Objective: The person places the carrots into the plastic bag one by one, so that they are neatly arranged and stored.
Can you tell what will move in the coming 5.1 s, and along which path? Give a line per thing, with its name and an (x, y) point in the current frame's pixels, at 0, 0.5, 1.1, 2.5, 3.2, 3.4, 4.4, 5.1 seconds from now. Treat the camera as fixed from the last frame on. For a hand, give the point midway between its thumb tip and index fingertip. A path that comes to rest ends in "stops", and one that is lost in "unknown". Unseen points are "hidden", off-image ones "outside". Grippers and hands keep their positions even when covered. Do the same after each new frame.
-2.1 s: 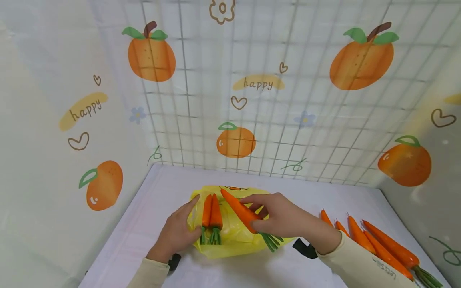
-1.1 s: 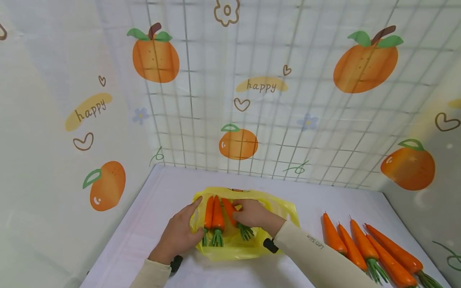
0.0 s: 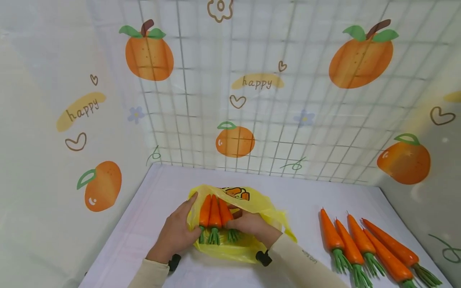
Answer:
right hand: (241, 213) (243, 217) (246, 209) (265, 224) (283, 215) (303, 216) (339, 226) (331, 233)

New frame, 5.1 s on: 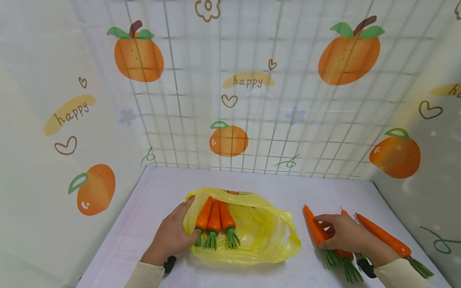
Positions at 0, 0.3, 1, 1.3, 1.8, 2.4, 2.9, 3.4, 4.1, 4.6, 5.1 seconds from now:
orange carrot with green top: (316, 230) (316, 230) (315, 229) (313, 224) (308, 217) (288, 218) (255, 223) (235, 225) (231, 218) (235, 217) (235, 218)
right hand: (325, 229) (325, 230) (323, 226) (323, 221) (322, 214) (306, 213) (274, 219) (253, 220) (247, 212) (250, 210) (251, 213)

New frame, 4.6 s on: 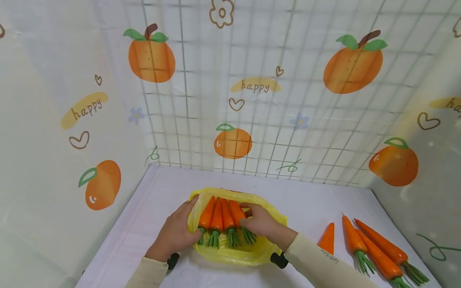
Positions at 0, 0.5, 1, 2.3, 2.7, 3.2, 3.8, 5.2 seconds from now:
right hand: (253, 210) (254, 214) (254, 217) (266, 213) (279, 209) (321, 201) (332, 230) (333, 238)

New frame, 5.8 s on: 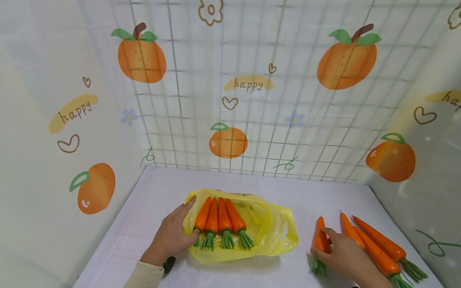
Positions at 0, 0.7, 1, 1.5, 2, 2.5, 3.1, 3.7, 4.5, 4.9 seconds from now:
orange carrot with green top: (321, 239) (320, 239) (320, 239) (317, 239) (314, 239) (315, 237) (313, 230) (274, 228) (231, 221) (233, 216)
right hand: (327, 238) (327, 238) (328, 238) (326, 236) (326, 235) (330, 234) (331, 226) (291, 221) (250, 219) (250, 211)

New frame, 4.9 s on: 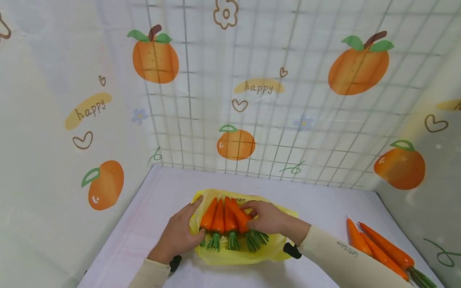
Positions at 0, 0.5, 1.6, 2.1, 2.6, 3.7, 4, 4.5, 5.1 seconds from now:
orange carrot with green top: (241, 218) (251, 217) (255, 220) (255, 221) (258, 224) stops
orange carrot with green top: (357, 240) (357, 240) (357, 240) (357, 240) (357, 240) (357, 240) (357, 240) (367, 238) (361, 237)
right hand: (257, 213) (265, 212) (267, 218) (267, 220) (282, 228) (356, 239) (368, 237) (369, 237) (362, 237)

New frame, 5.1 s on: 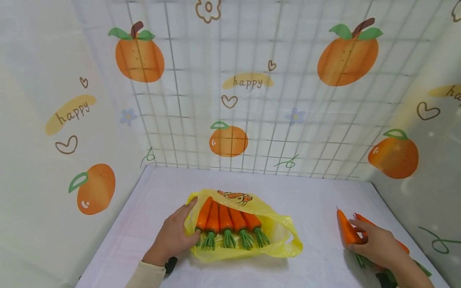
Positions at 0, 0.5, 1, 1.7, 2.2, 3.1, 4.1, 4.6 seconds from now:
orange carrot with green top: (349, 232) (347, 232) (344, 232) (333, 229) (325, 228) (299, 222) (237, 239) (227, 228)
right hand: (356, 229) (353, 232) (351, 232) (343, 226) (336, 224) (314, 217) (258, 234) (245, 223)

